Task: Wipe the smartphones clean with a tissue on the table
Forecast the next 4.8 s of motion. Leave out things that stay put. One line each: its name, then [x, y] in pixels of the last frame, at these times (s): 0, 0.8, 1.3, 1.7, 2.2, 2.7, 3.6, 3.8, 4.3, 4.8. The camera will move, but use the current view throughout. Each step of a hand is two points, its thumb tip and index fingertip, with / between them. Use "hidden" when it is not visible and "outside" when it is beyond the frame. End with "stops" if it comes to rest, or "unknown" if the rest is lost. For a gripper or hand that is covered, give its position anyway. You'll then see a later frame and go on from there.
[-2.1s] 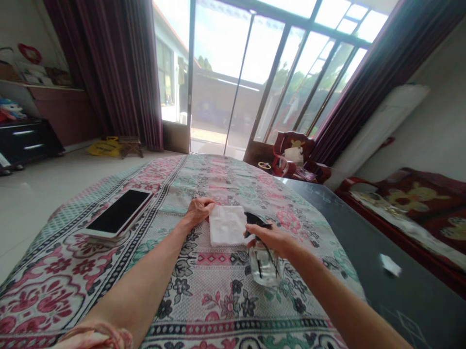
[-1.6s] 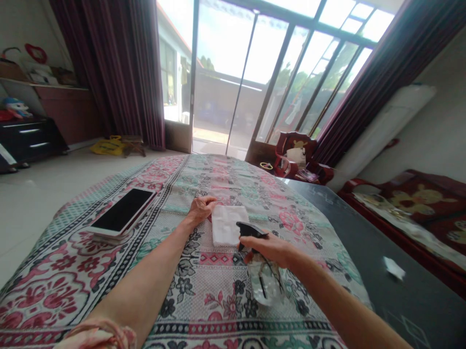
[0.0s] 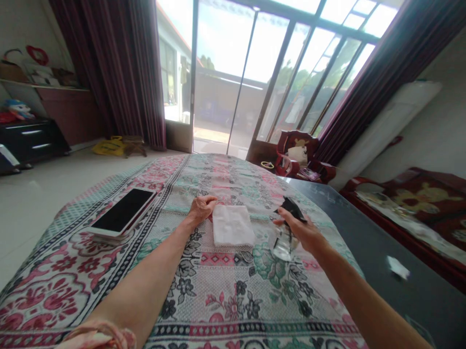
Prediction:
clear spray bottle with black trigger: [287, 233] [298, 213] [303, 205] stops
left hand: [214, 202]/[218, 200] [215, 202]/[219, 201] [215, 202]/[219, 201] [213, 202]/[218, 200] [207, 211]/[209, 215] [211, 211]/[211, 213] [212, 212]/[213, 213] [213, 213]/[213, 213] [216, 210]/[216, 216] [218, 207]/[221, 206]

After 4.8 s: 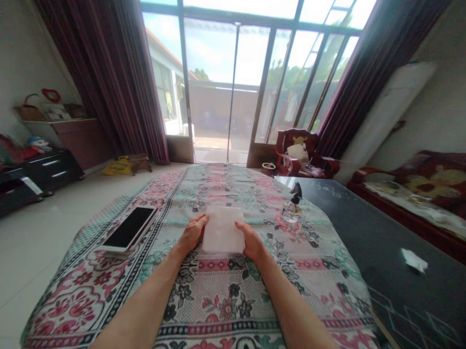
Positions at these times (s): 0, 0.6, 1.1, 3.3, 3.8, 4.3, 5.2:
left hand: [211, 217]/[216, 215] [212, 218]/[217, 220] [201, 214]/[203, 208] [129, 219]/[136, 223] [127, 218]/[133, 216] [128, 213]/[136, 210] [136, 233]/[130, 222]
right hand: [235, 222]/[229, 222] [232, 230]/[226, 221] [234, 230]/[230, 223] [133, 230]/[137, 223] [139, 224]/[143, 218] [136, 224]/[139, 217] [144, 234]/[138, 226]

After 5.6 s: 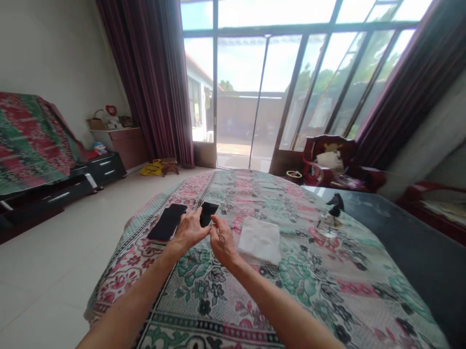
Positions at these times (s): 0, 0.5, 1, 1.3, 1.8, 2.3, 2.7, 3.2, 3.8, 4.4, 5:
white tissue: [260, 240] [261, 240] [280, 229] [291, 222] [285, 214] [259, 231] [255, 231] [260, 243] [257, 240] [261, 230] [261, 228]
white smartphone: [206, 217] [237, 228] [242, 231] [251, 233] [253, 238] [254, 244] [253, 242] [252, 239] [249, 244] [250, 241] [254, 238]
left hand: [207, 225]/[201, 209] [240, 237]/[234, 218] [247, 240]/[239, 219] [249, 231]/[249, 222] [247, 237]/[249, 222] [248, 237]/[255, 225] [248, 236]/[255, 228] [250, 238]/[256, 229] [247, 238]/[257, 235] [248, 229]/[249, 223] [254, 251]/[249, 235]
right hand: [213, 228]/[209, 216] [276, 228]/[280, 237] unknown

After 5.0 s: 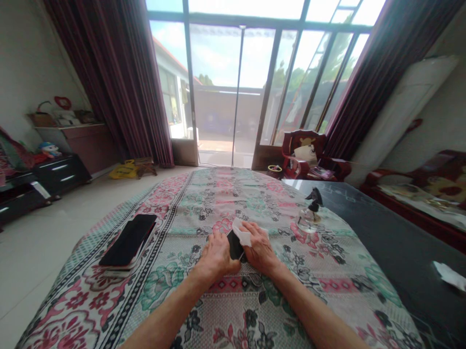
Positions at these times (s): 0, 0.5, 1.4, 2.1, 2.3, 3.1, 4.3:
white tissue: [242, 233] [233, 219] [234, 218] [231, 226] [230, 222] [231, 223] [232, 231]
white smartphone: [235, 245] [229, 232] [229, 228] [229, 228] [229, 228] [231, 228] [232, 225]
left hand: [235, 261]/[229, 242] [236, 250]/[223, 229] [227, 250]/[227, 216] [223, 247]/[227, 219] [223, 248]/[226, 220] [226, 247]/[227, 219] [226, 248]/[224, 216]
right hand: [243, 240]/[238, 228] [234, 224]/[227, 217] [233, 222]/[228, 216] [233, 233]/[224, 222] [233, 230]/[224, 220] [232, 229]/[221, 223] [234, 238]/[221, 230]

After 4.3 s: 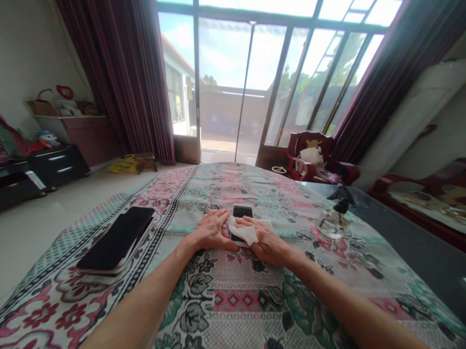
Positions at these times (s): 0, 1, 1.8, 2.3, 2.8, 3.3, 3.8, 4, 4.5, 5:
white tissue: [245, 232] [244, 232] [242, 208] [241, 224] [244, 235] [242, 244] [240, 244] [240, 242] [241, 236] [241, 222]
left hand: [236, 251]/[232, 214] [232, 249]/[233, 215] [234, 248]/[229, 210] [233, 249]/[229, 210] [233, 249]/[228, 211] [231, 245]/[228, 213] [229, 242]/[229, 213] [229, 244]/[229, 213] [230, 245]/[230, 213] [232, 248]/[231, 212]
right hand: [246, 240]/[230, 230] [244, 240]/[230, 231] [241, 211]/[233, 209] [241, 230]/[229, 226] [243, 243]/[229, 236] [241, 261]/[229, 235] [240, 263]/[230, 235] [240, 259]/[230, 233] [246, 251]/[239, 238] [247, 233]/[233, 225]

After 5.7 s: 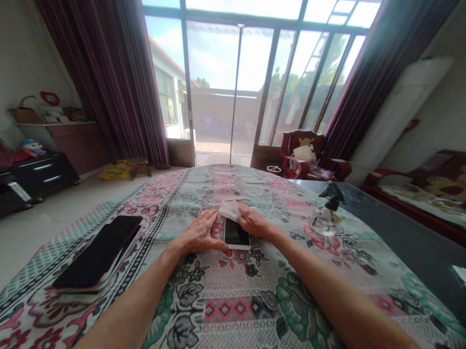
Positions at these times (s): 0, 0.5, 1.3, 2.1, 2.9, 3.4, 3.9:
white tissue: [231, 210] [229, 210] [232, 232] [230, 243] [231, 221] [230, 209] [231, 223]
left hand: [226, 250]/[224, 213] [226, 249]/[220, 212] [223, 252]/[219, 214] [218, 244]/[220, 216] [219, 226]/[225, 221] [210, 217]/[216, 219] [211, 218]/[215, 214]
right hand: [239, 217]/[230, 214] [234, 217]/[228, 218] [239, 243]/[224, 241] [238, 255]/[219, 247] [235, 230]/[225, 228] [233, 215]/[227, 216] [237, 231]/[226, 227]

